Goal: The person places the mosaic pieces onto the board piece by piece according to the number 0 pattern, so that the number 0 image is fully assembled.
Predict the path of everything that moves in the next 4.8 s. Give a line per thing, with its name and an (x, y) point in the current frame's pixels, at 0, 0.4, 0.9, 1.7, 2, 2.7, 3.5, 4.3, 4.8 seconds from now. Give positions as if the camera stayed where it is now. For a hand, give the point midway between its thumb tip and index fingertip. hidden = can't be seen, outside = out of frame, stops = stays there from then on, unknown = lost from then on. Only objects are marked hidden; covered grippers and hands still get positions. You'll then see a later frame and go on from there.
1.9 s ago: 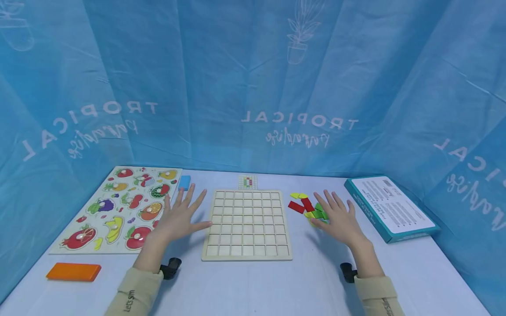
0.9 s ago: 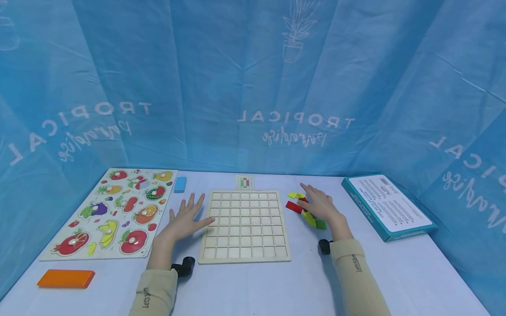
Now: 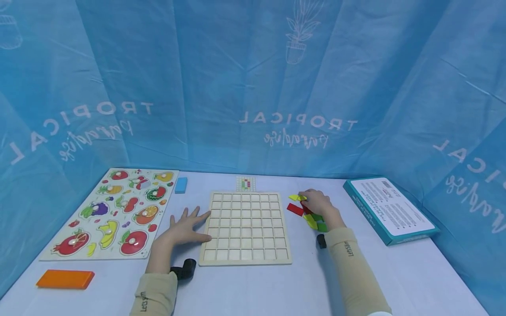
yellow mosaic piece: (302, 197) (301, 198) (300, 199) (288, 194) (287, 195) (280, 197) (271, 196) (260, 196) (252, 196)
right hand: (295, 199) (294, 200) (295, 199) (282, 193) (280, 192) (274, 193) (265, 193) (255, 193) (247, 194)

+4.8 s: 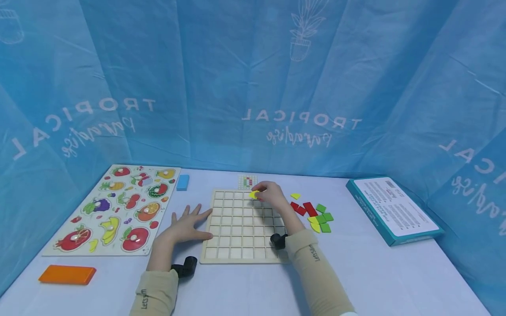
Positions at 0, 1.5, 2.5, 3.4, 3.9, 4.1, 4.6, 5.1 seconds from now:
yellow mosaic piece: (254, 195) (238, 202) stops
right hand: (249, 192) (235, 199) (237, 200) (246, 195) (256, 194) (260, 192) (270, 189) (279, 189)

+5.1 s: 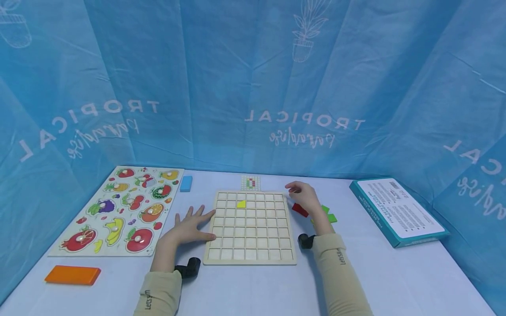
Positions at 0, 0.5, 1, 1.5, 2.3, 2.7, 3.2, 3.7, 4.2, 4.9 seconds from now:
yellow mosaic piece: (298, 197) (298, 197) (298, 197) (298, 197) (296, 196) (290, 195) (282, 195) (277, 197) (270, 198) (262, 200)
right hand: (282, 190) (288, 190) (290, 195) (290, 198) (289, 193) (285, 191) (278, 191) (272, 193) (266, 195) (259, 197)

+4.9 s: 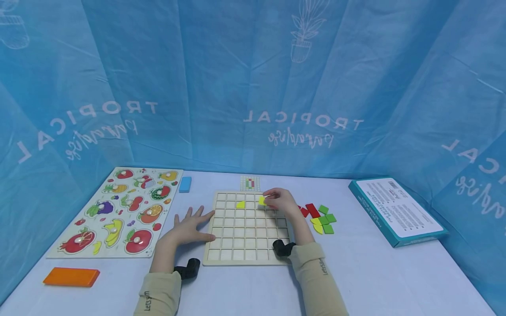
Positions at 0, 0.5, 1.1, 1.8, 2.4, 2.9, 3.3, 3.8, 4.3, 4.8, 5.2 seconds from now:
right hand: (258, 197) (256, 200) (254, 202) (254, 202) (263, 196) (274, 196) (282, 196) (287, 198) (288, 201) (287, 206) (287, 206)

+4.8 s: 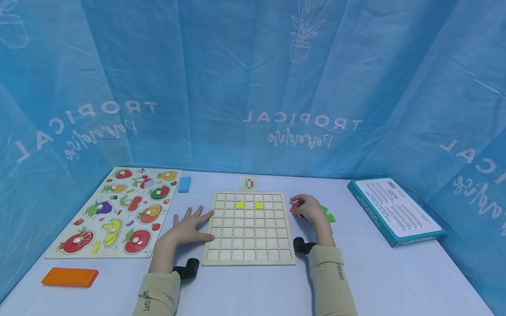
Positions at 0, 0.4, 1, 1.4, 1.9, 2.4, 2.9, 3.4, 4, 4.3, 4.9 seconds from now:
red square mosaic piece: (294, 208) (295, 207) (288, 200) (286, 196) (283, 196) (277, 197) (267, 199) (258, 199) (250, 202) stops
right hand: (286, 206) (286, 205) (283, 198) (282, 196) (278, 193) (272, 192) (263, 194) (254, 196) (246, 199) (246, 201) (247, 203)

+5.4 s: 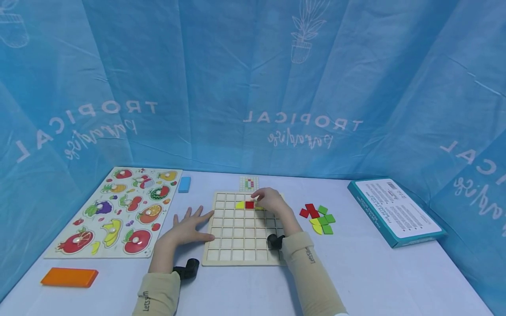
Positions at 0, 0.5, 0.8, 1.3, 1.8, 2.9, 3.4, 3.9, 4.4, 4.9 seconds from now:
red square mosaic piece: (304, 212) (304, 212) (304, 212) (304, 212) (304, 212) (304, 212) (303, 212) (300, 207) (294, 203) (287, 203)
right hand: (248, 200) (256, 197) (264, 197) (274, 196) (283, 197) (295, 210) (294, 210) (291, 205) (288, 202) (279, 200)

